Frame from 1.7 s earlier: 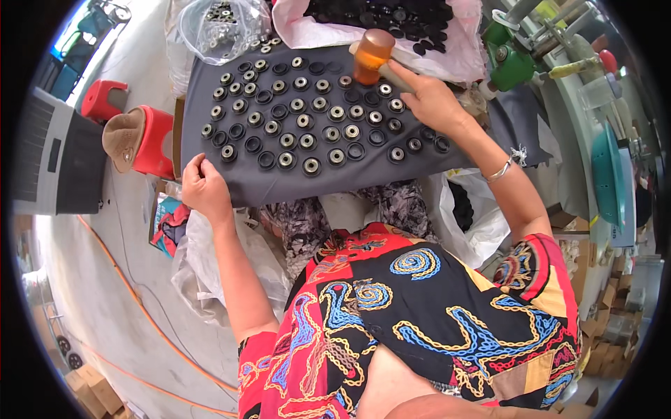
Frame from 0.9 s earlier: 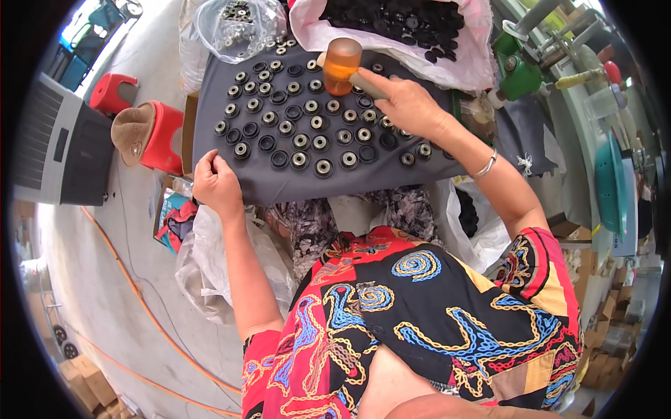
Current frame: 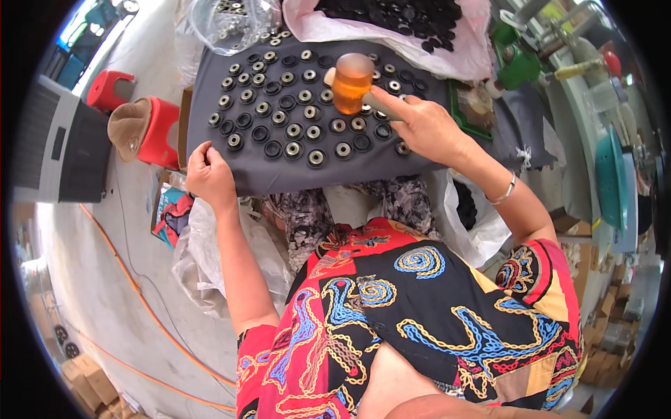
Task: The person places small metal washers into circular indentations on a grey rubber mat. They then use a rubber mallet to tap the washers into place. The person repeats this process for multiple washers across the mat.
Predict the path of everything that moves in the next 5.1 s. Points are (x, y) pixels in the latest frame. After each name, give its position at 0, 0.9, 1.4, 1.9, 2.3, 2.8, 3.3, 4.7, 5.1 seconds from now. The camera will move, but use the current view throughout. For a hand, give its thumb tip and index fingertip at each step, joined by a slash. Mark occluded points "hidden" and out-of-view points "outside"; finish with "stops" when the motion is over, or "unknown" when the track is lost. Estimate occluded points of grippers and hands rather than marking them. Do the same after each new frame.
orange-headed mallet with wooden handle: (359, 88) (348, 103) (355, 98) (380, 101) (350, 121) (322, 96) (297, 133) (314, 89) (278, 94)
right hand: (400, 123)/(375, 88) (392, 139)/(366, 105) (398, 135)/(377, 100) (417, 147)/(400, 107) (398, 162)/(370, 126) (378, 142)/(345, 105) (358, 156)/(321, 125) (361, 122)/(333, 90) (331, 117)/(297, 90)

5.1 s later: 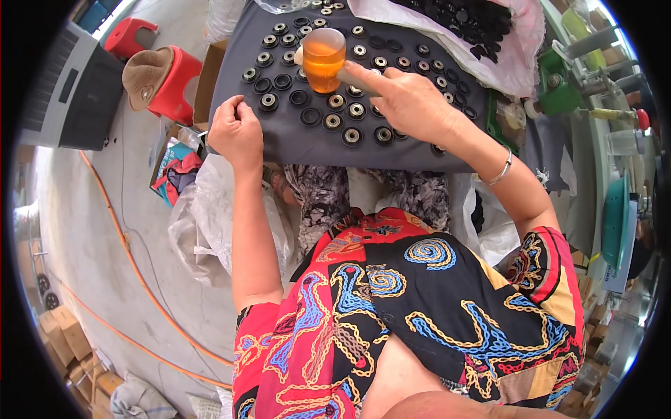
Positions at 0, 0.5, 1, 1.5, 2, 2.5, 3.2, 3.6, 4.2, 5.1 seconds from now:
orange-headed mallet with wooden handle: (329, 63) (358, 34) (366, 49) (372, 34) (374, 33) (352, 11) (373, 5) (371, 1) (334, 0) outside
right hand: (379, 99)/(351, 63) (399, 82)/(380, 39) (404, 87)/(386, 48) (404, 70)/(387, 36) (403, 69)/(389, 31) (384, 52)/(367, 20) (400, 35)/(386, 2) (398, 37)/(384, 6) (362, 24)/outside (356, 29)/outside

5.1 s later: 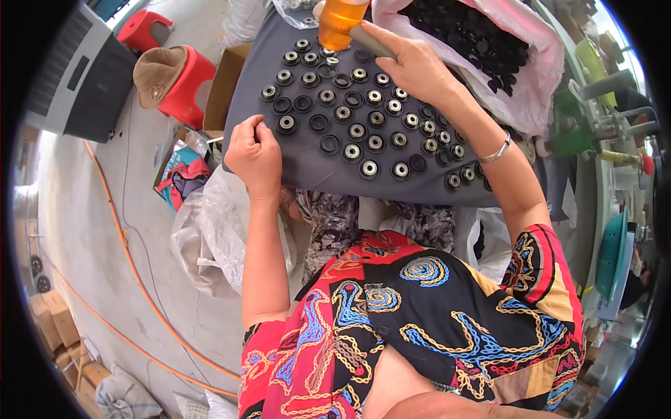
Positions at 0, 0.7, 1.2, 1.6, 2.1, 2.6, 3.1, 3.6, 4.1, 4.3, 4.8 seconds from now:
orange-headed mallet with wooden handle: (347, 24) (459, 89) (478, 106) (471, 106) (427, 71) (335, 44) (331, 33) (328, 31) (317, 32) (318, 18) (306, 3)
small metal washer: (331, 62) (324, 56) (325, 50) (317, 64) (323, 67) stops
left hand: (258, 123)/(260, 117) (323, 57)/(319, 53) (325, 55)/(320, 45) (314, 72)/(316, 59) (316, 70)/(319, 54) (228, 113)/(228, 109) (233, 112)/(234, 108) stops
right hand: (382, 60)/(367, 24) (468, 149)/(475, 104) (480, 167)/(493, 124) (473, 166)/(487, 123) (444, 132)/(447, 82) (377, 79)/(350, 48) (370, 78)/(347, 37) (371, 77)/(350, 39) (359, 63)/(335, 30) (356, 47)/(336, 13) (342, 34)/(322, 1)

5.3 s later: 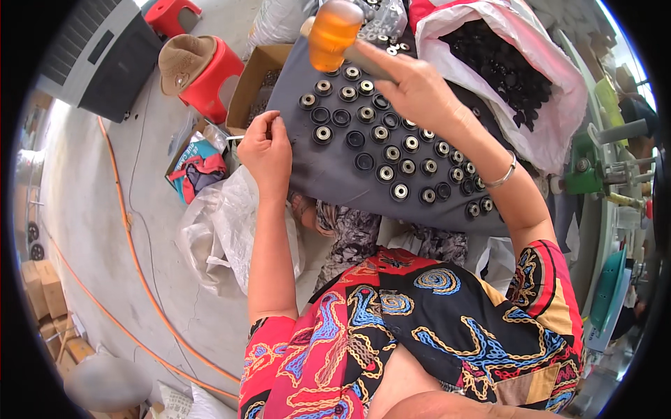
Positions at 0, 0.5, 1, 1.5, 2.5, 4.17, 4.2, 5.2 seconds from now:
orange-headed mallet with wooden handle: (340, 41) (316, 75) (333, 120) (365, 110) (401, 171) (477, 189) (481, 188) (526, 173)
left hand: (276, 119)/(276, 115) (277, 117)/(276, 113) (274, 117)/(274, 112) (273, 116)/(274, 111) (271, 114)/(271, 109) (435, 183)/(442, 180) (436, 184)/(443, 180) (460, 182)/(467, 172)
right hand: (380, 86)/(358, 48) (362, 111)/(333, 75) (384, 154)/(356, 117) (404, 160)/(394, 118) (423, 210)/(420, 180) (476, 224)/(487, 199) (478, 223)/(491, 199) (523, 190)/(525, 186)

